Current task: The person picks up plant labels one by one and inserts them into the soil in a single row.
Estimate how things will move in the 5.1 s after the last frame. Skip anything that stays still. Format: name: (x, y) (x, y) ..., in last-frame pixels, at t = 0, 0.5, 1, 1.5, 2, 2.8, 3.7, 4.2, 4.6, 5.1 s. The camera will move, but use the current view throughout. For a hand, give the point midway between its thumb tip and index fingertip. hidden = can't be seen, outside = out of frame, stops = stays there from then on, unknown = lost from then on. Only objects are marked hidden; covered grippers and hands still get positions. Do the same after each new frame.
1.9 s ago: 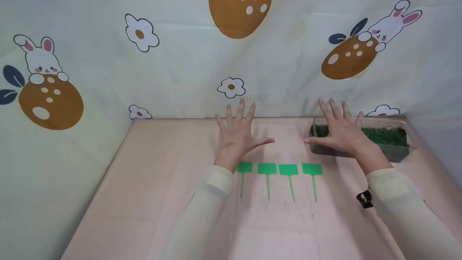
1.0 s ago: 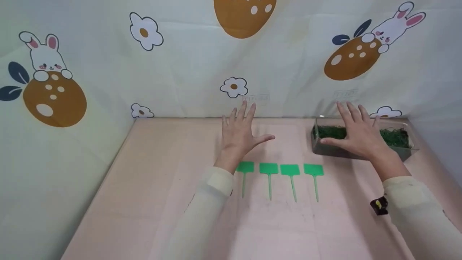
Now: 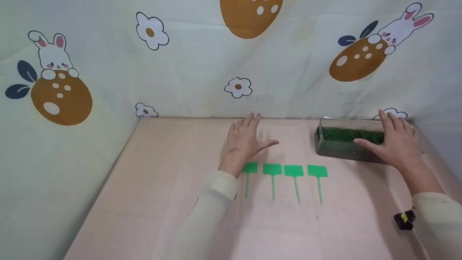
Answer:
clear planter box with green grass: (367, 139) (367, 139) (367, 139) (365, 142) (353, 141) (325, 139) (301, 139) (293, 140) stops
left hand: (266, 129) (266, 133) (268, 137) (268, 139) (270, 141) (278, 141) (260, 141) (251, 142) (247, 142) (246, 143)
right hand: (365, 126) (389, 126) (419, 142) (419, 145) (404, 142) (370, 138) (342, 137) (333, 139) (331, 140) (327, 137)

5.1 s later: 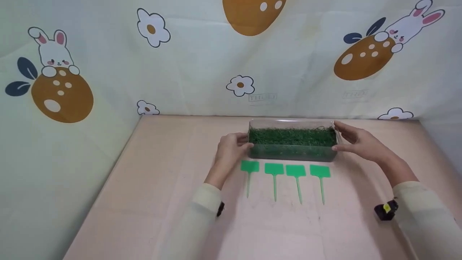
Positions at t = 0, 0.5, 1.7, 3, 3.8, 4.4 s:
green T-shaped plant label: (320, 174) (320, 174) (320, 174) (320, 174) (331, 180) (326, 167)
left hand: (248, 142) (244, 142) (268, 146) (314, 185) (316, 184) (312, 176)

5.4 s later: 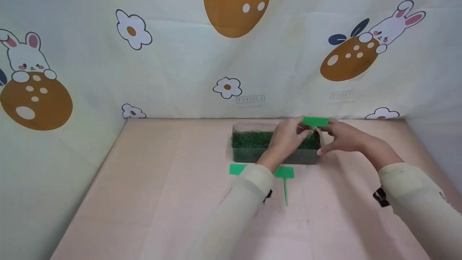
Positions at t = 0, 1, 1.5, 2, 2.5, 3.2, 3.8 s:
left hand: (311, 132) (309, 137) (308, 138) (306, 139) (305, 139) (306, 138) (301, 133)

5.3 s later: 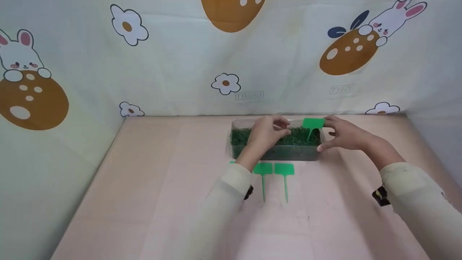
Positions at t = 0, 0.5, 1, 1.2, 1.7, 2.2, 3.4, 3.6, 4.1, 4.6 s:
left hand: (288, 131) (287, 136) (286, 142) (286, 148) (289, 162) (287, 170) (287, 183) (284, 187) (279, 181) (279, 181)

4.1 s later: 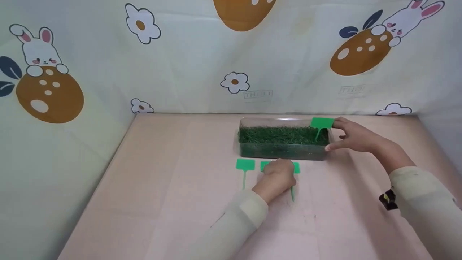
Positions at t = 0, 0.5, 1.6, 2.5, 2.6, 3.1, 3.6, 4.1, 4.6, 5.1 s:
green T-shaped plant label: (295, 170) (296, 169) (301, 171) (303, 171) (305, 170) (305, 167) (303, 163) (302, 152) (303, 144) (305, 132)
left hand: (286, 181) (285, 181) (290, 187) (293, 186) (294, 186) (295, 183) (294, 178) (295, 167) (296, 159) (300, 146)

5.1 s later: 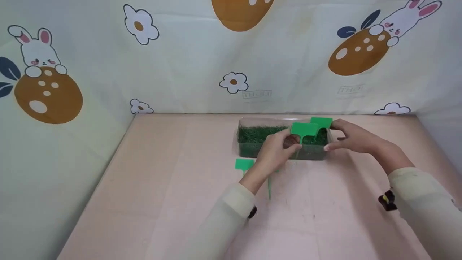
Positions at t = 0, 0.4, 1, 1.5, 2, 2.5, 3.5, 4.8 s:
green T-shaped plant label: (303, 132) (303, 117) (301, 113) (303, 119) (302, 121) (299, 123) stops
left hand: (299, 146) (300, 129) (298, 124) (299, 128) (298, 132) (295, 133) (294, 135) (290, 135)

